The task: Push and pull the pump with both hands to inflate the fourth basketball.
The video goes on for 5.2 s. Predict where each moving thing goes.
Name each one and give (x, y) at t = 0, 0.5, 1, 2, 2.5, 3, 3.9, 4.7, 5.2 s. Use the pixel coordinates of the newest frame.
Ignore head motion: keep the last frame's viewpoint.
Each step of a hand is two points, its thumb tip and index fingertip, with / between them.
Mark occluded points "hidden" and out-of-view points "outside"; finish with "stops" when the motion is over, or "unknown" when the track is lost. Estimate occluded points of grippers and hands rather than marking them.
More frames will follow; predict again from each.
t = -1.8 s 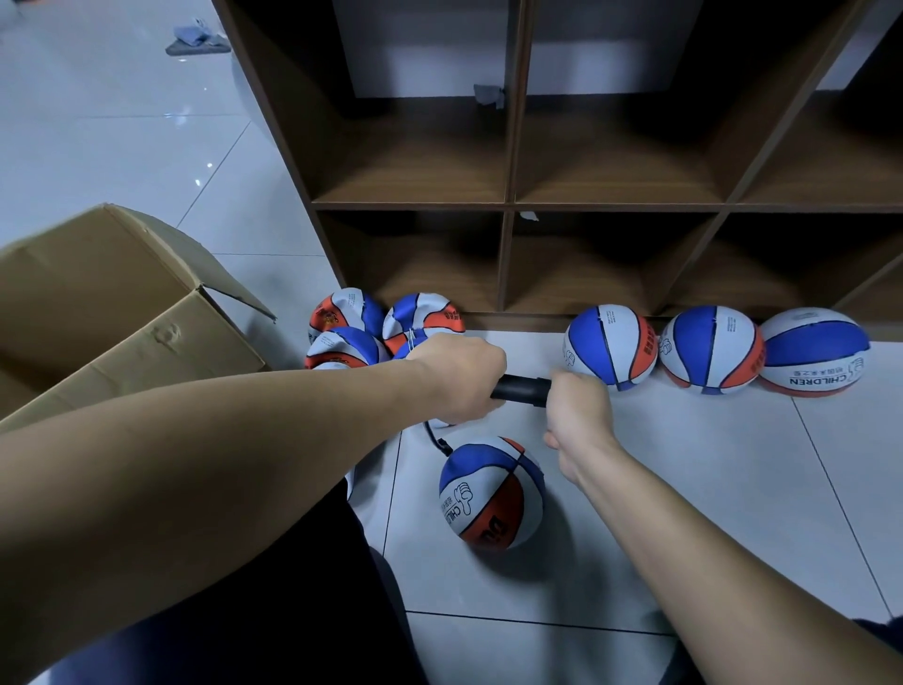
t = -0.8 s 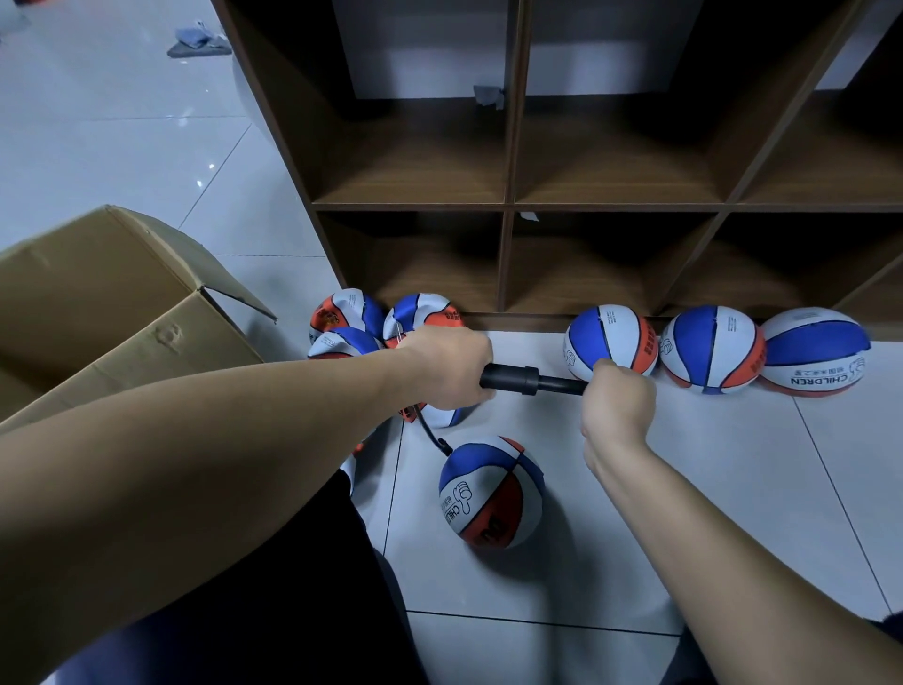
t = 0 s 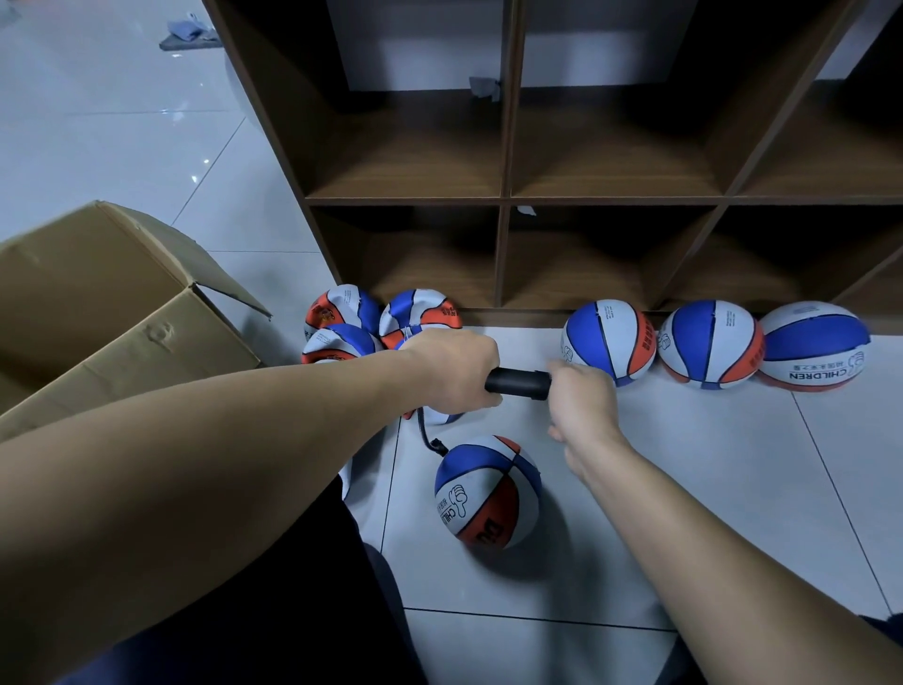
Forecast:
left hand: (493, 388)/(469, 388) (471, 389)/(451, 385) (491, 385)/(467, 386) (472, 394)/(449, 387) (493, 392)/(469, 390) (505, 397)/(479, 389) (475, 390)/(457, 386) (507, 394)/(484, 391) (476, 383)/(454, 382)
right hand: (556, 374)/(560, 385) (616, 394)/(627, 400) (574, 383)/(576, 389) (619, 390)/(630, 391) (596, 390)/(594, 392) (562, 394)/(554, 397) (604, 399)/(606, 403) (567, 387)/(562, 394) (624, 389)/(639, 389)

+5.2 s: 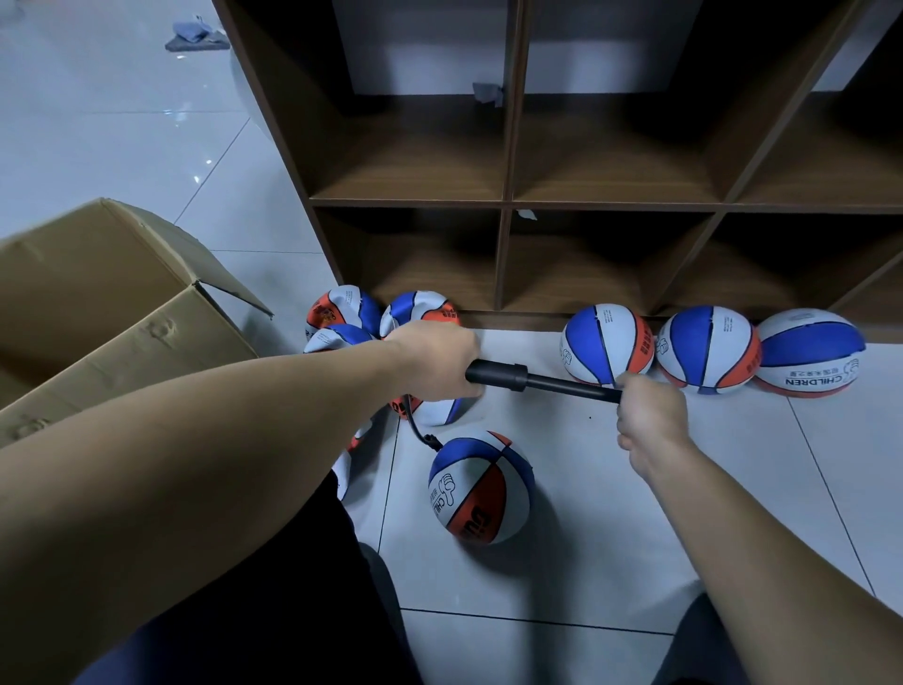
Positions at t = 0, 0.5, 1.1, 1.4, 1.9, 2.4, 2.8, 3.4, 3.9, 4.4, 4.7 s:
black hand pump: (495, 374) (506, 386) (513, 386) (509, 384) (486, 372) (505, 387) (509, 388) (492, 384) (489, 393) (501, 399) (497, 381)
left hand: (476, 383)/(454, 382) (486, 384)/(471, 388) (501, 384)/(481, 387) (498, 388)/(478, 386) (465, 377)/(447, 378) (485, 383)/(468, 390) (495, 387)/(475, 392) (467, 388)/(449, 389) (468, 396)/(452, 395) (490, 399)/(466, 401) (483, 388)/(463, 388)
right hand: (622, 392)/(636, 391) (595, 375)/(591, 384) (567, 382)/(559, 391) (562, 385)/(566, 390) (611, 390)/(613, 393) (570, 381)/(563, 388) (559, 379)/(554, 389) (607, 393)/(615, 399) (593, 405)/(594, 408) (556, 397)/(543, 407) (537, 351)/(538, 376)

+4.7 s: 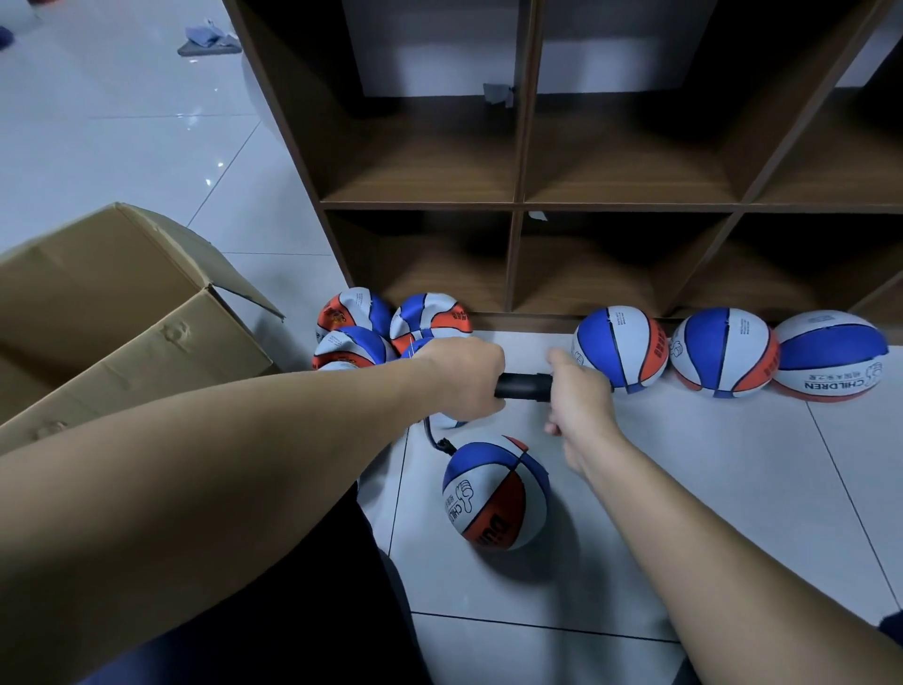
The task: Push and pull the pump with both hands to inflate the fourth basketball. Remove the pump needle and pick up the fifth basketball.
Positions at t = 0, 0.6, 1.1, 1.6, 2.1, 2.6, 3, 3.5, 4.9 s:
black hand pump: (511, 386) (473, 363) (480, 403) (505, 412) (509, 416) (522, 420) (524, 336) (541, 333) (342, 298)
red, white and blue basketball: (497, 493) (497, 493) (534, 472) (535, 477) (536, 481) (541, 486) (564, 476) (694, 419) (691, 422)
left hand: (496, 392)/(476, 392) (459, 389)/(434, 394) (475, 426)/(453, 417) (527, 431)/(492, 439) (516, 435)/(498, 440) (518, 436)/(504, 440) (521, 362)/(505, 359) (540, 358)/(515, 356) (349, 325)/(325, 326)
right hand: (552, 355)/(553, 380) (448, 529)/(489, 437) (490, 493)/(532, 423) (485, 525)/(529, 430) (481, 520)/(525, 434) (489, 516)/(527, 436) (517, 498)/(567, 430) (651, 438)/(723, 384) (433, 364)/(454, 334)

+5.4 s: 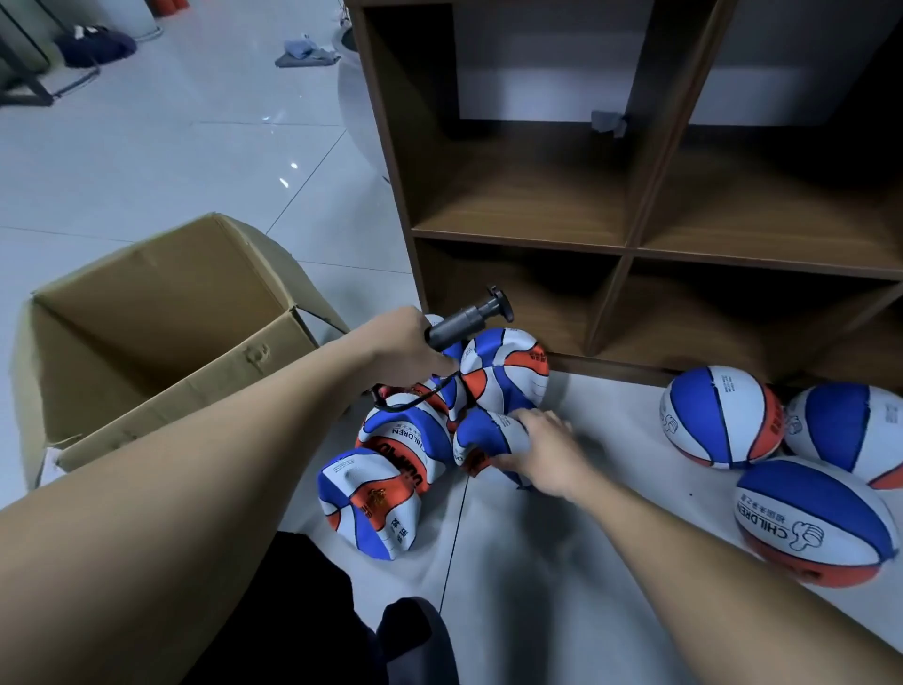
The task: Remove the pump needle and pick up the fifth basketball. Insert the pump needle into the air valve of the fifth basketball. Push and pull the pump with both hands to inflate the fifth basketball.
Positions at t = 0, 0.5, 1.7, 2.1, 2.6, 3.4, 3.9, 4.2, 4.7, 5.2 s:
black hand pump: (449, 331) (591, 329) (623, 353) (623, 353) (641, 379) (644, 393) (611, 414) (616, 410) (625, 432) (591, 447)
red, white and blue basketball: (497, 446) (606, 488) (651, 484) (652, 482) (649, 509) (653, 505) (637, 557) (625, 558) (628, 549) (628, 549)
left hand: (451, 363)/(430, 360) (596, 376)/(566, 371) (635, 397)/(620, 391) (638, 396)/(622, 396) (653, 415)/(623, 422) (658, 419)/(627, 430) (606, 437)/(581, 431) (601, 430)/(582, 425) (616, 451)/(587, 439) (565, 462)/(544, 448)
right hand: (489, 456)/(510, 413) (602, 473)/(638, 476) (634, 465)/(668, 463) (637, 466)/(674, 465) (618, 460)/(664, 482) (622, 455)/(674, 489) (629, 530)/(648, 545) (612, 555)/(623, 558) (721, 397)/(672, 436) (740, 450)/(747, 499)

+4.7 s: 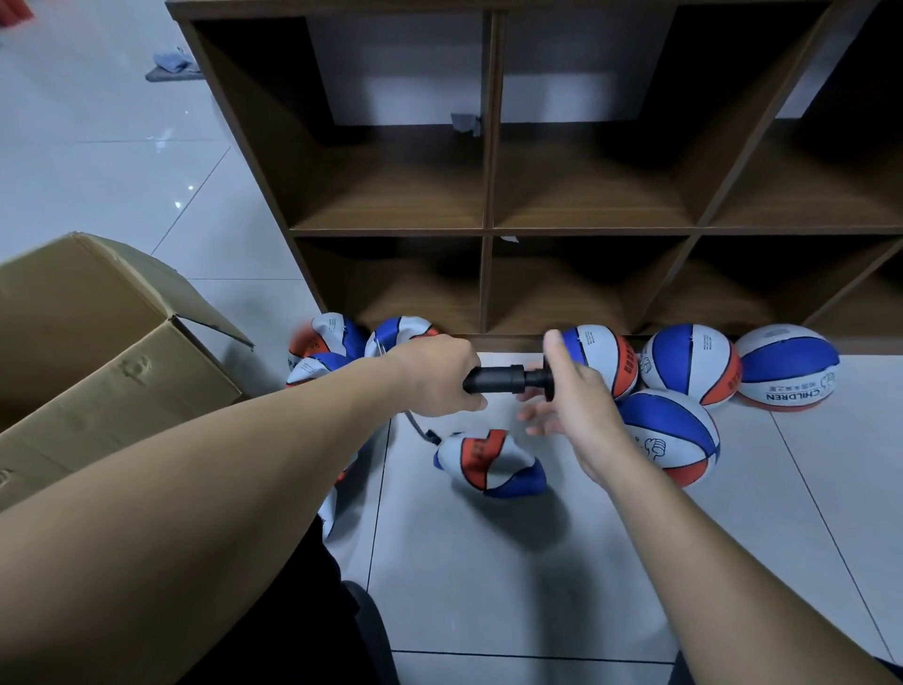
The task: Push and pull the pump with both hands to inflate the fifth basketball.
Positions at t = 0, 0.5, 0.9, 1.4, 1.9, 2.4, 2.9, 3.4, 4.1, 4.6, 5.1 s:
black hand pump: (487, 380) (465, 399) (477, 403) (487, 409) (485, 401) (486, 393) (499, 402) (483, 394) (490, 402) (498, 400) (483, 401)
left hand: (483, 398)/(460, 392) (446, 416)/(425, 408) (467, 414)/(441, 409) (479, 416)/(460, 414) (471, 412)/(453, 409) (473, 400)/(458, 393) (492, 407)/(471, 406) (467, 404)/(449, 402) (480, 408)/(460, 408) (490, 405)/(472, 407) (464, 412)/(447, 409)
right hand: (549, 335)/(525, 376) (579, 381)/(587, 418) (586, 386)/(595, 411) (547, 379)/(544, 413) (577, 381)/(589, 408) (595, 382)/(589, 413) (560, 375)/(550, 410) (601, 387)/(610, 405) (567, 391)/(566, 411) (554, 381)/(556, 405) (615, 403)/(627, 412)

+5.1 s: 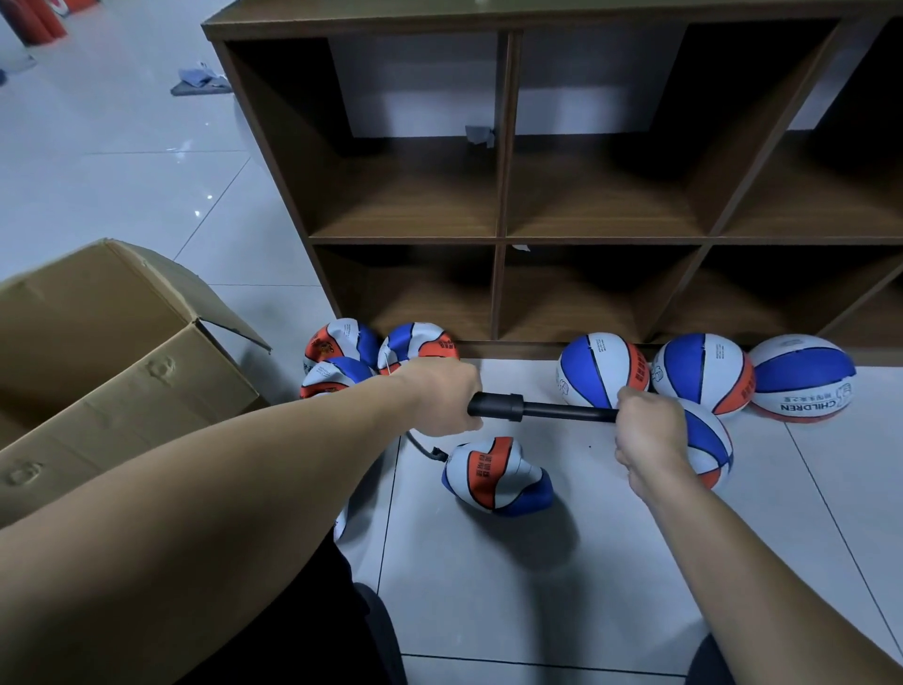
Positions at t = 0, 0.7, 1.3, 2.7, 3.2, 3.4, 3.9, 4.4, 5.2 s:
left hand: (476, 416)/(460, 413) (503, 410)/(485, 409) (495, 412)/(483, 408) (499, 423)/(482, 418) (476, 420)/(456, 411) (483, 415)/(463, 407) (506, 415)/(485, 410) (501, 423)/(480, 417) (493, 409)/(474, 404)
right hand: (626, 409)/(639, 418) (575, 384)/(564, 410) (587, 401)/(598, 418) (563, 401)/(564, 421) (618, 419)/(631, 428) (604, 413)/(609, 428) (573, 391)/(569, 414) (569, 405)/(579, 420) (587, 386)/(591, 403)

